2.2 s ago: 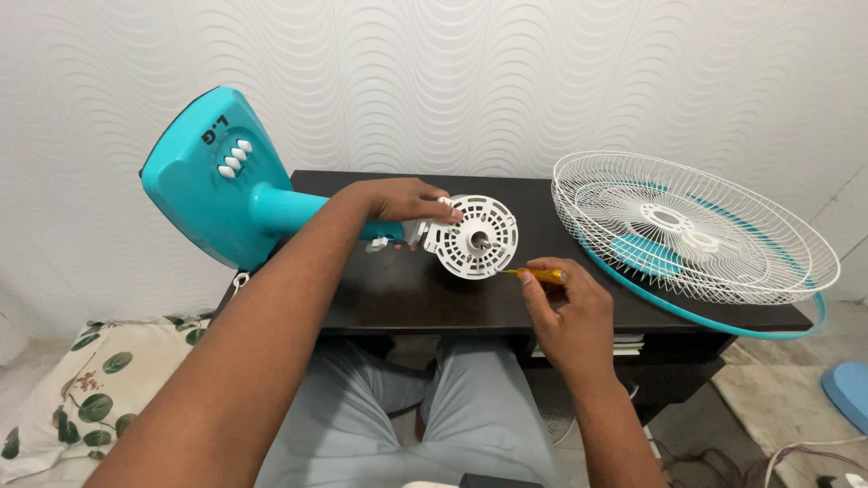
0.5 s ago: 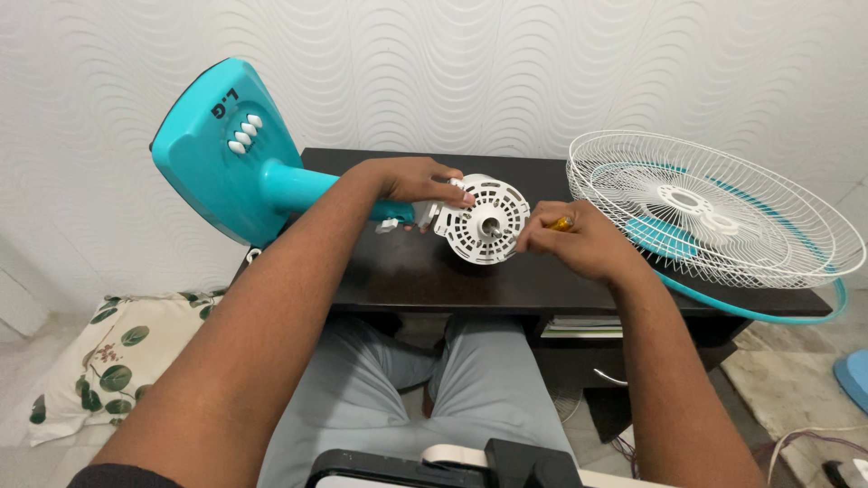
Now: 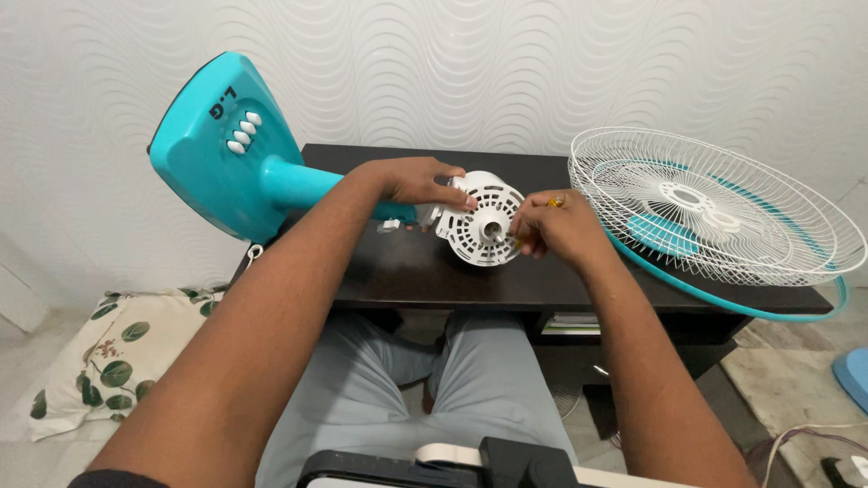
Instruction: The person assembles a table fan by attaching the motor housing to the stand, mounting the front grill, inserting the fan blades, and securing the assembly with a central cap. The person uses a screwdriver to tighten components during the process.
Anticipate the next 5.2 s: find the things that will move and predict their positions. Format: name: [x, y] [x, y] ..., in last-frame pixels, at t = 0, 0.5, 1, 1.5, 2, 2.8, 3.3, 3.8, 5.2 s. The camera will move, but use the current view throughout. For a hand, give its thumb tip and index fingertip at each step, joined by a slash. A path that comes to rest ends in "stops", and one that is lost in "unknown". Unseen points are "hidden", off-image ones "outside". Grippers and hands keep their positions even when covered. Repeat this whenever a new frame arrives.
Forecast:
teal fan stand with white motor: [309, 188] [316, 193] [298, 199] [286, 199] [315, 205] [319, 201] [319, 201] [320, 200] [303, 210]
yellow screwdriver: [542, 217] [538, 249] [562, 252] [540, 163] [546, 159] [577, 162] [569, 163] [535, 164] hidden
left hand: [468, 204]/[454, 186] [472, 234]/[460, 172] [471, 203]/[461, 212] [470, 178]/[445, 228] [468, 164]/[473, 156] [519, 221]/[487, 175] [518, 216]/[491, 169] [516, 209]/[491, 160] [458, 172]/[458, 195]
right hand: [525, 219]/[516, 229] [520, 257]/[533, 246] [537, 251]/[551, 245] [523, 187]/[565, 130] [530, 182]/[576, 127] [553, 172]/[612, 113] [549, 182]/[593, 119] [526, 199]/[539, 118] [459, 283]/[506, 233]

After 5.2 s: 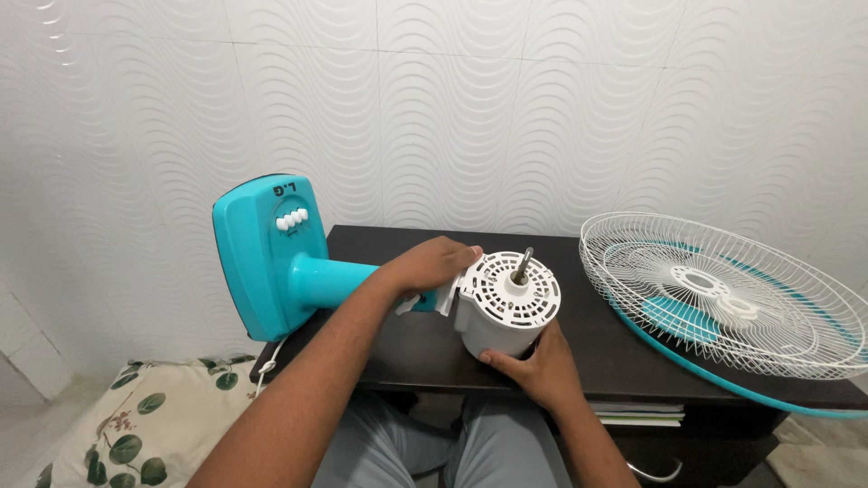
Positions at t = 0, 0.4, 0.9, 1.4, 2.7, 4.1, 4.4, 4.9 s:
left hand: [480, 250]/[479, 269] [475, 256]/[472, 276] [478, 260]/[470, 279] [482, 244]/[472, 270] [485, 272]/[493, 242] [464, 323]/[485, 250] [464, 322]/[482, 266] [465, 328]/[491, 263]
right hand: [481, 356]/[525, 306] [481, 362]/[517, 311] [482, 363]/[514, 309] [481, 353]/[525, 300] [491, 347]/[531, 295] [494, 355]/[524, 307] [499, 347]/[529, 305] [504, 346]/[536, 296]

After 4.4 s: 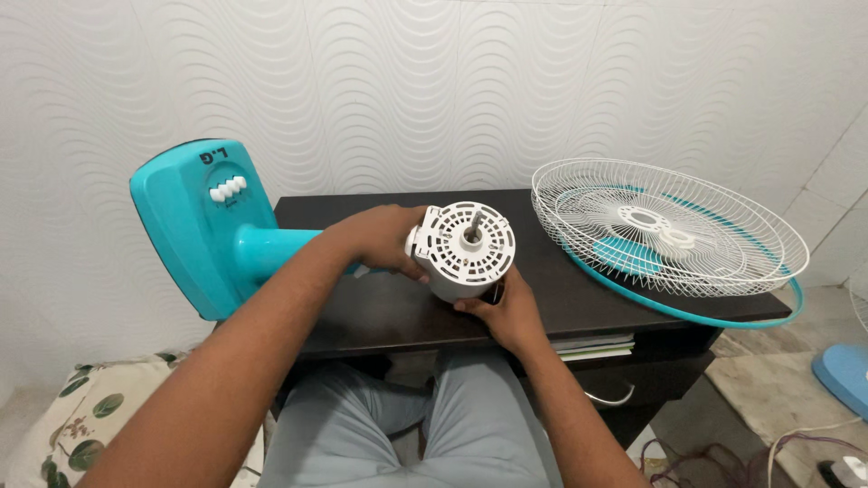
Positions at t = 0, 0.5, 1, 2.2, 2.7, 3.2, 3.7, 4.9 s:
teal fan stand with white motor: [278, 251] [288, 250] [288, 248] [254, 257] stops
white plastic lock nut: [677, 239] [677, 239] [677, 239] hidden hidden [678, 207] [533, 284] [539, 295]
left hand: [418, 283]/[433, 225] [421, 289]/[442, 222] [418, 286]/[439, 233] [408, 275]/[404, 260] [412, 274]/[409, 246] stops
right hand: [457, 305]/[483, 261] [461, 303]/[489, 251] [508, 286]/[503, 260] [666, 233]/[655, 219] [667, 251]/[659, 228] [663, 221]/[679, 196] [525, 291]/[531, 274] [655, 300]/[675, 263]

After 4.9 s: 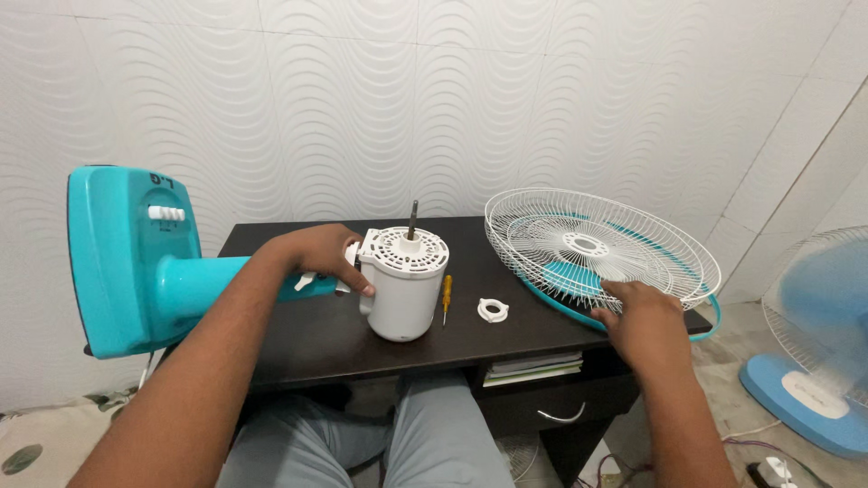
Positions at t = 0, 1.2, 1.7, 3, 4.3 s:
teal fan stand with white motor: [209, 285] [208, 288] [183, 288] [233, 296] [231, 297]
white wire rear grill: [595, 249] [431, 187] [408, 223] [421, 212] [403, 256]
left hand: [365, 297]/[363, 272] [357, 299]/[353, 277] [345, 266]/[348, 237] [287, 252]/[254, 278] [280, 257]/[266, 255]
right hand: [590, 315]/[605, 281] [513, 298]/[503, 273] [488, 328]/[481, 299] [491, 331]/[487, 309] [484, 373]/[472, 353]

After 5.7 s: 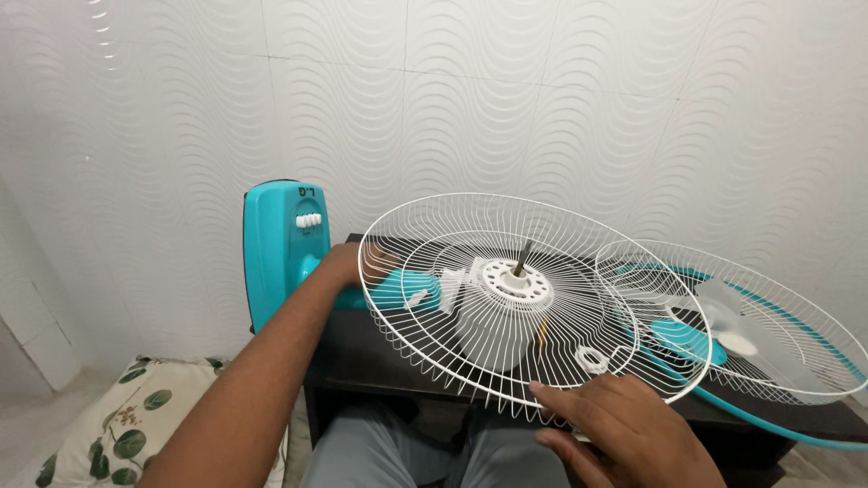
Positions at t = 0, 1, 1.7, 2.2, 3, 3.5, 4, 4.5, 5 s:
teal fan stand with white motor: [353, 296] [361, 294] [361, 294] [356, 288] [356, 288] [356, 288] [356, 288] [372, 287] [372, 288]
left hand: [396, 263]/[384, 267] [390, 265]/[385, 260] [392, 262]/[384, 264] [389, 244]/[384, 252] [385, 212]/[388, 251] [378, 206]/[388, 252] [367, 200]/[386, 251] [395, 239]/[373, 262] [399, 242]/[370, 261]
right hand: [546, 444]/[540, 389] [673, 362]/[639, 350] [634, 382]/[647, 372] [646, 364]/[628, 369] [728, 357]/[676, 330] [694, 372]/[663, 362] [683, 390]/[674, 386] [576, 355]/[589, 335] [580, 360]/[586, 346]

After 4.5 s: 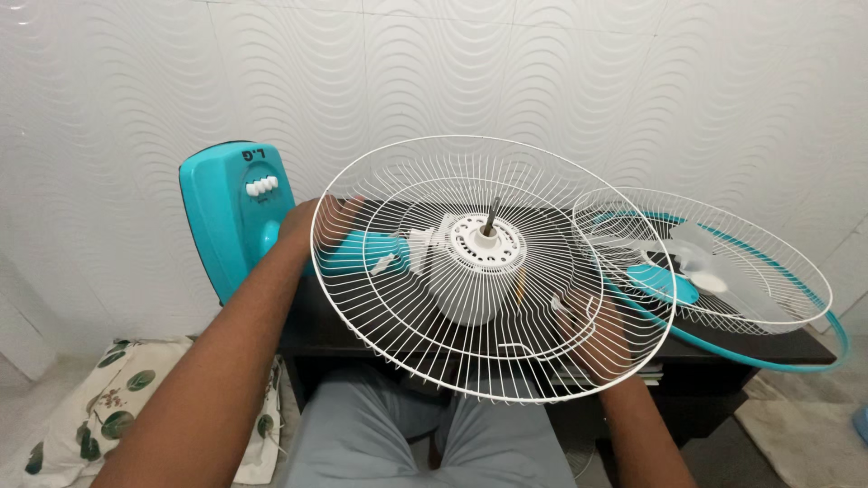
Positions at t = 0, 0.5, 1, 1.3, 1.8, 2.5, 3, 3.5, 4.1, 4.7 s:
white plastic lock nut: [564, 305] [567, 308] [730, 252] [541, 195] [490, 222] [483, 236] [482, 235] [482, 232] [481, 240] [478, 232]
left hand: [361, 201]/[341, 228] [366, 204]/[338, 226] [361, 209]/[337, 222] [356, 210]/[340, 223] [354, 212]/[338, 225] stops
right hand: [553, 307]/[566, 286] [558, 312]/[564, 297] [710, 256]/[732, 229] [536, 214]/[530, 177] [492, 241]/[465, 187] [493, 254]/[464, 181] [483, 255]/[468, 190] [498, 258]/[486, 166] [520, 242]/[483, 178] [521, 211]/[490, 167]

